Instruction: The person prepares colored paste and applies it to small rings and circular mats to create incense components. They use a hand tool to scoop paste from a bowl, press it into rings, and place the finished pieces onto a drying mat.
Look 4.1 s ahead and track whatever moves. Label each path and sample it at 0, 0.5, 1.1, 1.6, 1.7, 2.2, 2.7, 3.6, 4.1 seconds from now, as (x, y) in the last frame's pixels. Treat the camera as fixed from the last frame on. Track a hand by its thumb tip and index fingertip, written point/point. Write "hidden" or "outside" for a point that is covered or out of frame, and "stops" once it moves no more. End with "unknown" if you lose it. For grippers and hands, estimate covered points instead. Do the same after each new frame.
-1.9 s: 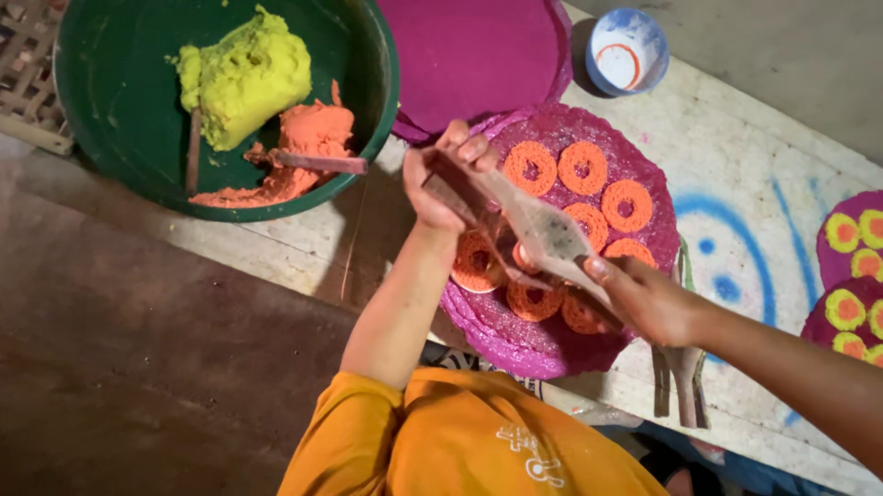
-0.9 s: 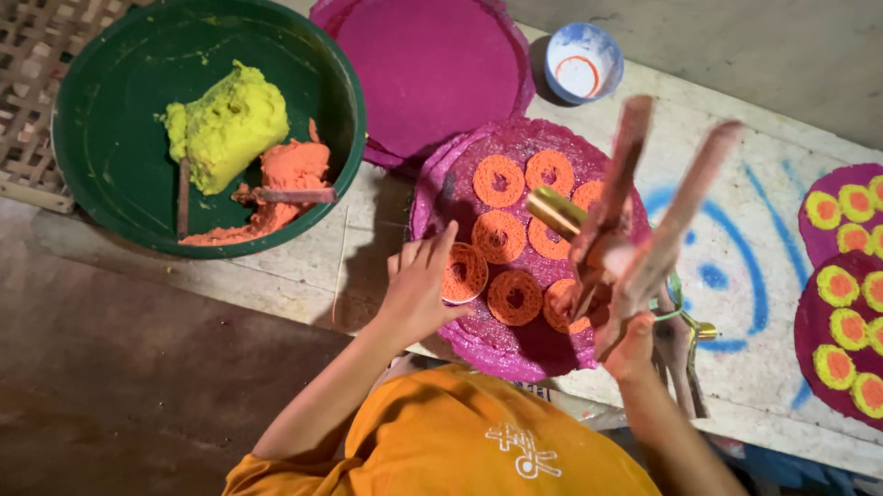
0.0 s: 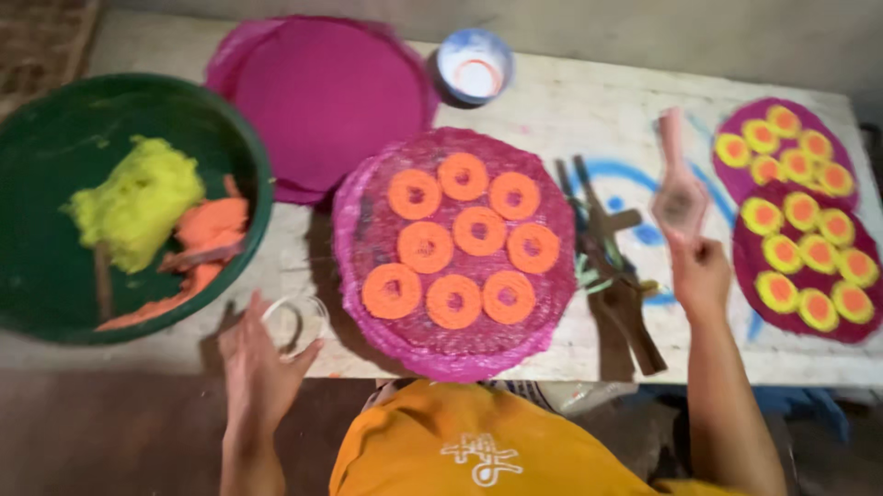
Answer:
wooden paste press with brass nozzle and orange residue: (679, 204) (667, 238) (672, 319) (672, 319) (672, 319) (672, 319) (672, 319) hidden hidden
wooden paste press with brass nozzle and yellow residue: (617, 292) (617, 292) (743, 271) (654, 270) (664, 278) outside outside outside outside
thin white ring mold: (294, 327) (279, 315) stops
pale green strap loop: (590, 269) (590, 269) (653, 266) (593, 302) (594, 289) (638, 297) hidden hidden hidden
left hand: (322, 343)/(256, 290) (318, 334)/(260, 297) (454, 333)/(455, 298) (531, 316)/(523, 258) (573, 329)/(565, 274) (619, 350)/(619, 307) outside/(512, 470) outside outside
right hand: (673, 236)/(682, 249) (649, 272)/(690, 263) (725, 335)/(719, 327) (687, 316)/(700, 265) (706, 323)/(721, 282) outside outside/(509, 415) outside (114, 240)/(119, 210)

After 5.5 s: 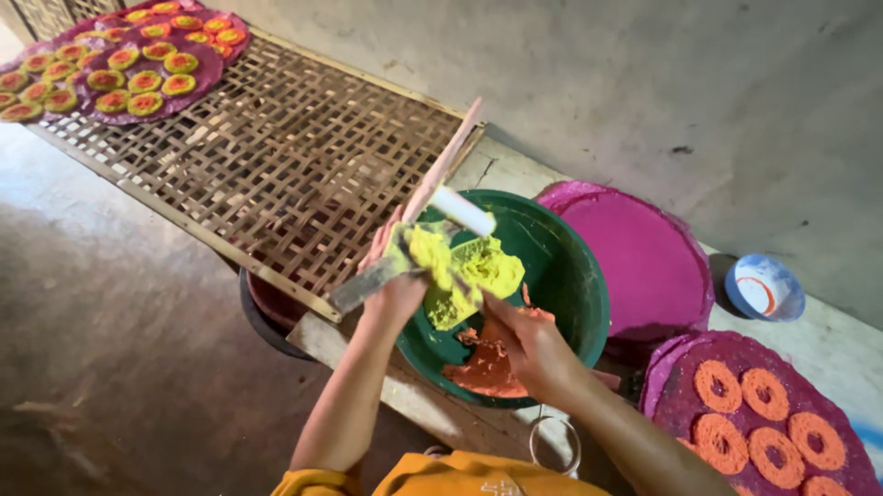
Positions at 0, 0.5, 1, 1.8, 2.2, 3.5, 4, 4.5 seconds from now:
wooden paste press with brass nozzle and yellow residue: (418, 241) (423, 246) (447, 310) (399, 274) (411, 250) (652, 466) outside outside
brown stick spatula with yellow paste: (466, 285) (472, 295) (468, 291) (459, 282) (471, 268) (499, 291) stops
left hand: (429, 252)/(415, 229) (437, 260)/(413, 216) (460, 339)/(455, 290) (415, 272)/(393, 236) (420, 260)/(401, 227) (597, 484)/(628, 438) outside (804, 422)/(867, 381)
right hand: (498, 334)/(483, 292) (502, 332)/(493, 302) (502, 342)/(491, 318) (528, 335)/(507, 291) (501, 310)/(493, 288) outside/(874, 437) outside outside

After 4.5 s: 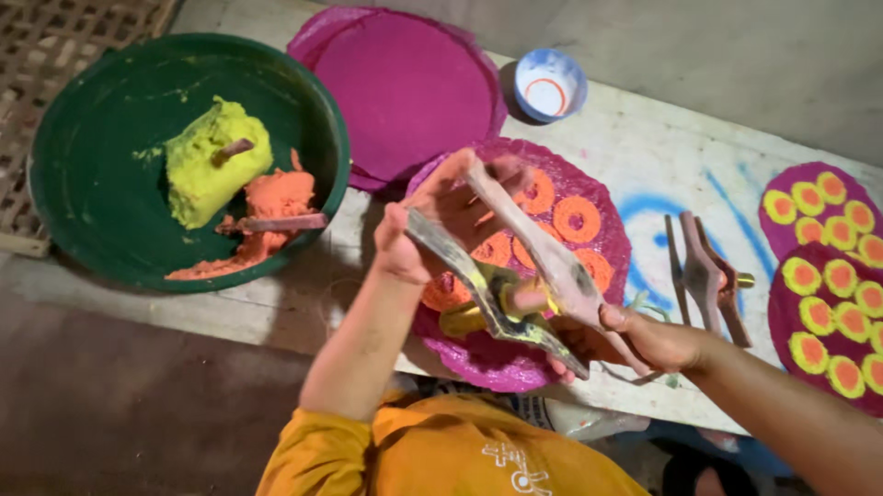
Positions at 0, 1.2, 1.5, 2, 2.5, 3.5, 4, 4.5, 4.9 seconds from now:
wooden paste press with brass nozzle and yellow residue: (531, 292) (521, 214) (531, 209) (528, 182) (517, 163) (569, 160) (583, 185) (589, 209) (609, 231)
left hand: (392, 210)/(475, 141) (418, 104)/(449, 99) (432, 106)/(463, 116) (438, 63)/(467, 75) (427, 63)/(454, 74) (505, 73)/(515, 86) (516, 92)/(531, 95) (522, 120)/(536, 131) (547, 154)/(564, 184)
right hand: (615, 305)/(549, 325) (590, 243)/(557, 274) (577, 235)/(564, 275) (582, 207)/(560, 236) (556, 178)/(552, 220) (605, 179)/(603, 222) (629, 208)/(621, 257) (624, 232)/(619, 269) (652, 256)/(643, 290)

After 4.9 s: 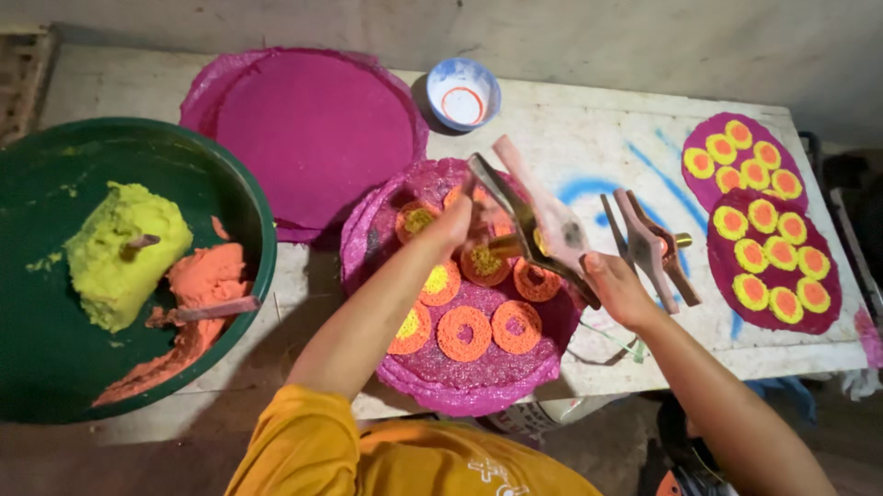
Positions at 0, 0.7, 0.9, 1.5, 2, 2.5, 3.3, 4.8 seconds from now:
wooden paste press with brass nozzle and yellow residue: (548, 234) (649, 304) (666, 320) (693, 343) (709, 345) (676, 354) (597, 331) (556, 301)
left hand: (472, 174)/(496, 196) (601, 339)/(616, 294) (631, 377)/(645, 337) (645, 365)/(647, 363) (501, 332)/(486, 288) (606, 427)/(605, 424) (409, 368)/(325, 280) (472, 212)/(490, 236)
right hand: (591, 254)/(591, 284) (656, 333)/(605, 371) (672, 347)/(616, 388) (709, 370)/(639, 406) (720, 369)/(663, 420) (696, 380)/(622, 428) (647, 381)/(550, 368) (589, 323)/(583, 328)

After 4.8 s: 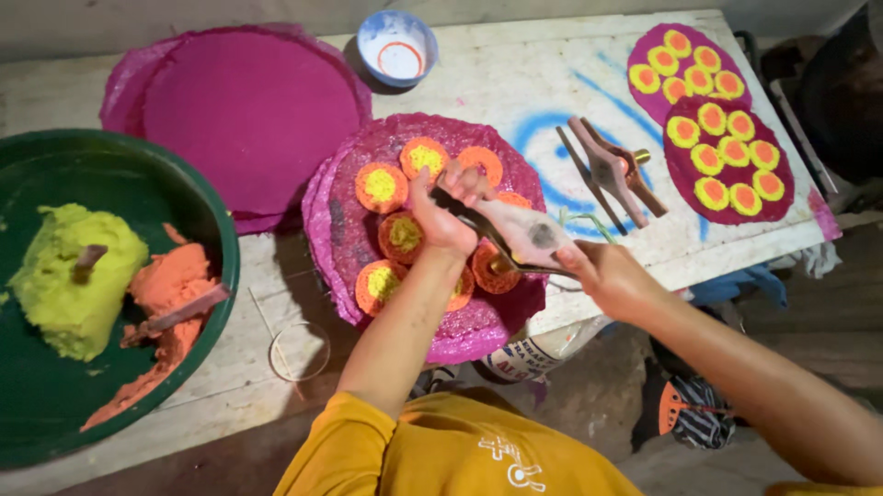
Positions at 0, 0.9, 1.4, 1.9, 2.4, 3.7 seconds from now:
wooden paste press with brass nozzle and yellow residue: (527, 236) (538, 179) (529, 143) (508, 132) (512, 126) hidden
left hand: (426, 165)/(448, 186) (445, 109)/(463, 133) (421, 65)/(448, 91) (400, 69)/(424, 87) (432, 100)/(467, 123) (344, 247)/(330, 220)
right hand: (562, 249)/(559, 258) (572, 194)/(572, 199) (561, 156)/(560, 176) (540, 139)/(538, 149) (551, 133)/(545, 151) (538, 161)/(540, 151)

